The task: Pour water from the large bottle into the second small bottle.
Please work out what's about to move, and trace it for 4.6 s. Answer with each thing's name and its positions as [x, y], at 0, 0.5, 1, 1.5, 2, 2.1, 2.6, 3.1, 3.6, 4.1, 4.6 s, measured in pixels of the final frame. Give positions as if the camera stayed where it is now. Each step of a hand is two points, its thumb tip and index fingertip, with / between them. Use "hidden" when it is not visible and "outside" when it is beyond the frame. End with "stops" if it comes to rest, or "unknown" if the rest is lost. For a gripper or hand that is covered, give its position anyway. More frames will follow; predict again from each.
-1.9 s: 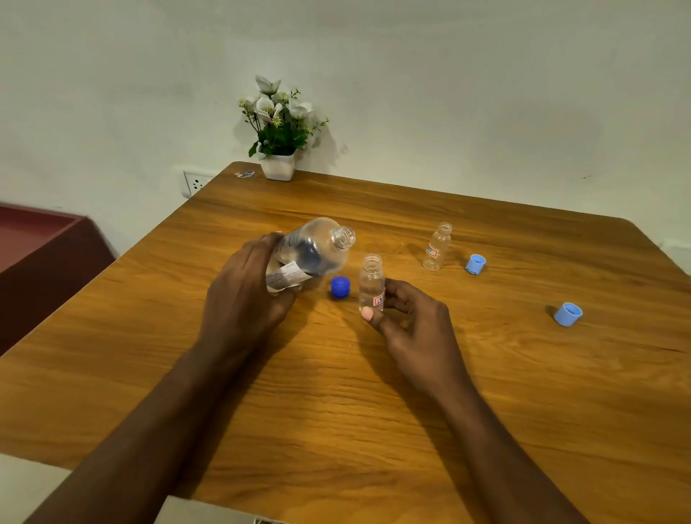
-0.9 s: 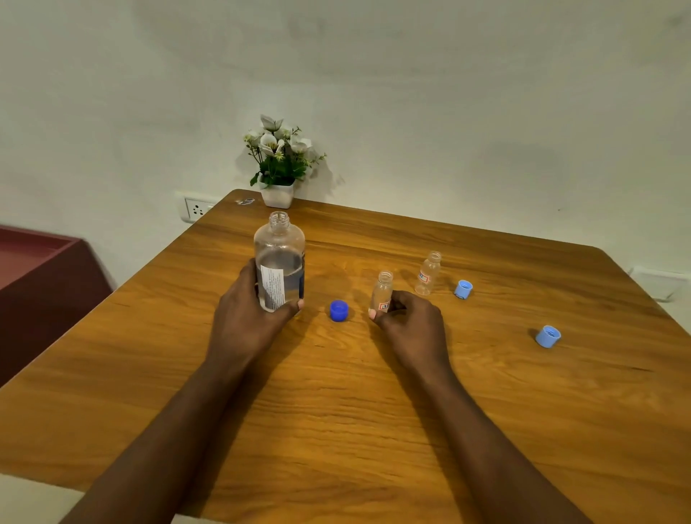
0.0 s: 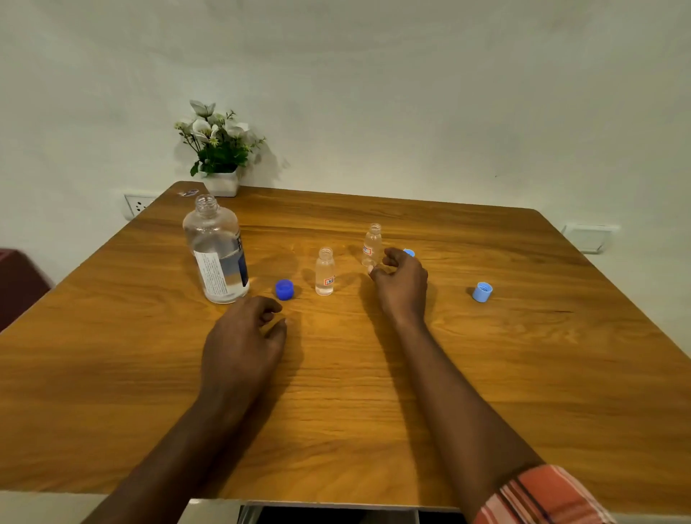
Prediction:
small clear bottle: [371, 246] [369, 246] [367, 279] [301, 308] [275, 304] [275, 302] [275, 303] [280, 283] [276, 285] stops
left hand: [286, 321]/[280, 304] [284, 318]/[277, 302] [276, 317]/[269, 302] [239, 317]/[226, 298] [229, 307]/[181, 272] [235, 302]/[177, 265] [246, 277]/[201, 244] [231, 282]/[191, 236] [216, 284]/[190, 237] [202, 282]/[184, 232] [197, 275]/[178, 228]
right hand: [370, 265]/[384, 249] [362, 255]/[374, 244] [358, 296]/[374, 283] [289, 325]/[307, 305] [265, 321]/[282, 302] [266, 323]/[283, 302] [269, 320]/[277, 289] [276, 303]/[277, 282] [274, 305]/[276, 281] [273, 308]/[274, 291] [274, 309]/[271, 293]

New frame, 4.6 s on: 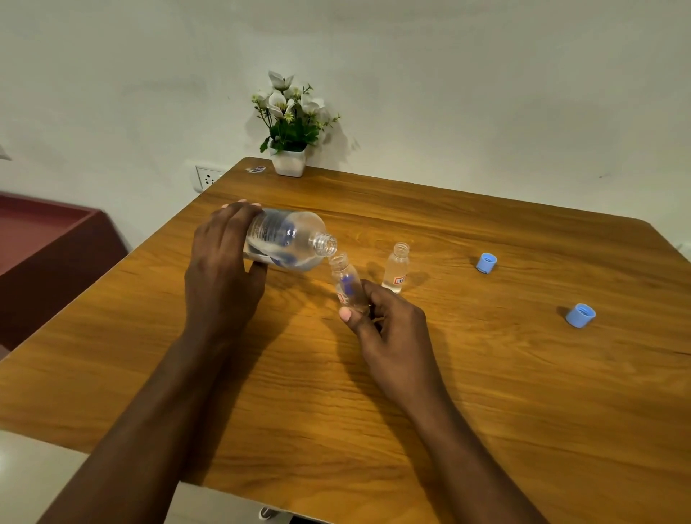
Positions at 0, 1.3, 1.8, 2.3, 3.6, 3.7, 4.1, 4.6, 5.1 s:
left hand: [265, 258]/[252, 208] [240, 245]/[239, 197] [236, 244]/[238, 196] stops
right hand: [344, 306]/[342, 289] [342, 309]/[343, 298] [342, 310]/[340, 304] [342, 309]/[337, 296] [342, 310]/[336, 292] [342, 311]/[336, 294] [340, 311]/[339, 304] stops

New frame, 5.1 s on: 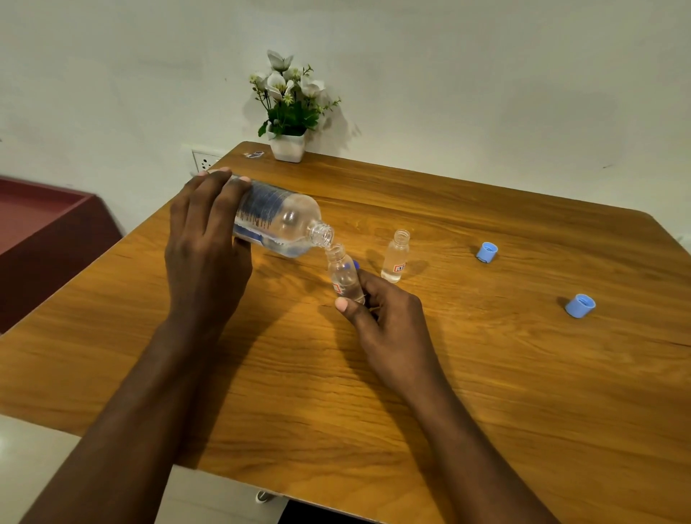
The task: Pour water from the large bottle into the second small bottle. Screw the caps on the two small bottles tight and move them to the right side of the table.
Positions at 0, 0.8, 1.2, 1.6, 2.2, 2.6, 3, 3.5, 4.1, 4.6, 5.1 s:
small clear bottle: [344, 274] [345, 274] [344, 274] [344, 274] [344, 274] [344, 275] [345, 274] [347, 270] [355, 267] [351, 278] [385, 295]
left hand: [232, 222]/[233, 177] [232, 220]/[233, 178] [233, 221]/[233, 177] [232, 222]/[233, 177] [232, 221]/[234, 176] [230, 220]/[232, 177] [231, 220]/[233, 178] [257, 241]/[249, 188] [306, 261]/[267, 207] [304, 263]/[243, 201] [334, 310]/[329, 279]
right hand: [339, 295]/[337, 288] [339, 296]/[336, 291] [339, 296]/[335, 282] [338, 297]/[337, 288] [338, 296]/[337, 296] [339, 296]/[339, 295] [338, 296]/[340, 294] [342, 292]/[342, 288] [338, 288]/[347, 265] [339, 298]/[345, 278] [368, 310]/[375, 283]

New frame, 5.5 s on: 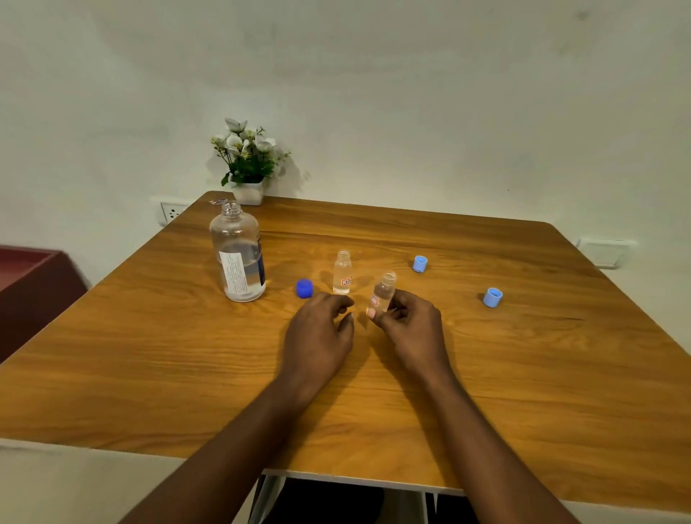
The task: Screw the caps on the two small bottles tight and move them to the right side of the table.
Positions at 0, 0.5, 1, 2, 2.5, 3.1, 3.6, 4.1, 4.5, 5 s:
small clear bottle: [382, 295] [384, 275] [381, 276] [383, 276] [384, 276] [384, 277] [399, 281] [409, 284] [412, 285] [412, 289]
light blue bottle cap: [492, 297] [492, 297] [492, 297] [495, 295] [490, 296] [436, 287] [431, 260] [426, 266] [428, 270] [429, 272]
left hand: [353, 312]/[353, 296] [360, 295]/[357, 281] [365, 297]/[362, 284] [389, 294]/[376, 276] [393, 287]/[379, 278] [390, 286]/[385, 286] [400, 292]/[392, 276] [410, 295]/[403, 284] stops
right hand: [369, 310]/[372, 296] [375, 289]/[378, 276] [374, 288]/[376, 278] [486, 296]/[511, 285] [484, 294]/[500, 291] [430, 292]/[434, 276] [431, 267]/[433, 248] [428, 267]/[426, 249] [429, 256]/[431, 246] [435, 268]/[425, 255]

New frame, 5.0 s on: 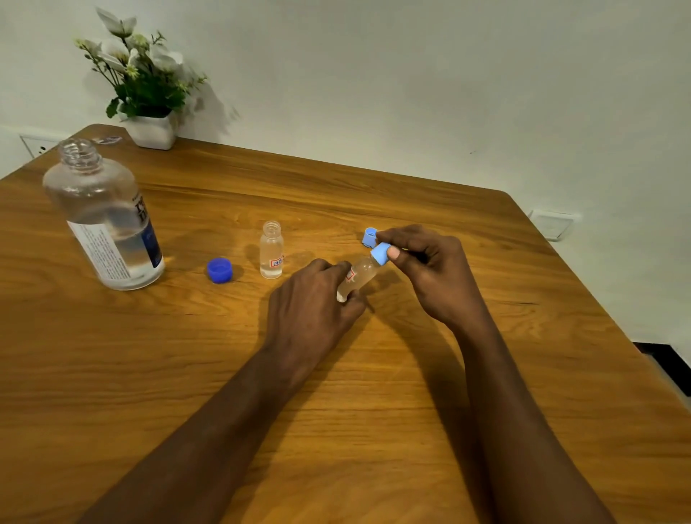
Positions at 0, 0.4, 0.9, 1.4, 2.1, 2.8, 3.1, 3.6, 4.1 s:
small clear bottle: [360, 276] [361, 277] [360, 278] [361, 279] [363, 277] [360, 267] [359, 267] [413, 258] [414, 256]
light blue bottle cap: [381, 254] [380, 257] [379, 256] [383, 256] [384, 251] [377, 239] [371, 241] [426, 236] [423, 234]
right hand: [389, 250]/[377, 232] [378, 246]/[381, 238] [387, 240]/[387, 231] [394, 237]/[391, 225] [388, 249]/[386, 222] [367, 258]/[383, 222] [349, 279]/[353, 267] [401, 260]/[408, 254] [401, 262]/[431, 246]

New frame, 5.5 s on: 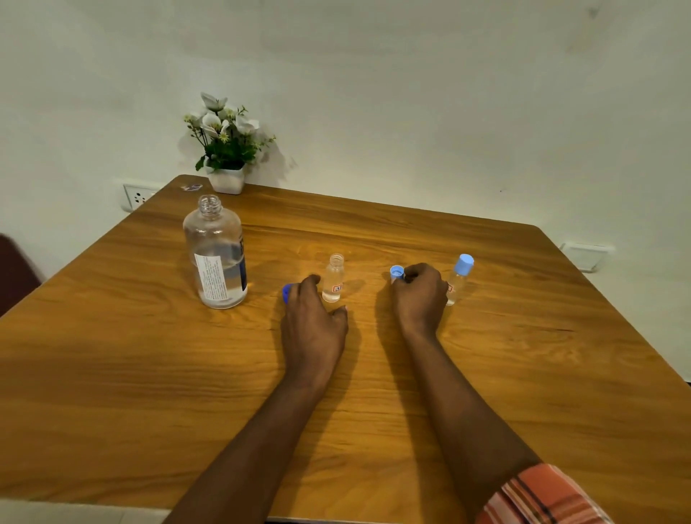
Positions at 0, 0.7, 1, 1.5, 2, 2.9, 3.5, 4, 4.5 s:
small clear bottle: [334, 279] [334, 279] [334, 278] [359, 282] [364, 286] [366, 288] stops
light blue bottle cap: [396, 273] [388, 277] [394, 268] [389, 261] [385, 265] stops
left hand: [345, 303]/[316, 270] [346, 291]/[323, 274] [342, 287]/[334, 278] [361, 295]/[357, 277] [362, 298]/[362, 268] [367, 299]/[365, 279] [368, 301]/[368, 285] [371, 300]/[370, 280] [371, 302]/[371, 279]
right hand: [401, 275]/[406, 271] [385, 280]/[399, 259] [384, 275]/[400, 257] [387, 269]/[378, 239] [393, 264]/[382, 245] [387, 263]/[391, 256] [388, 259]/[390, 236] [392, 261]/[393, 236] [388, 259]/[391, 243]

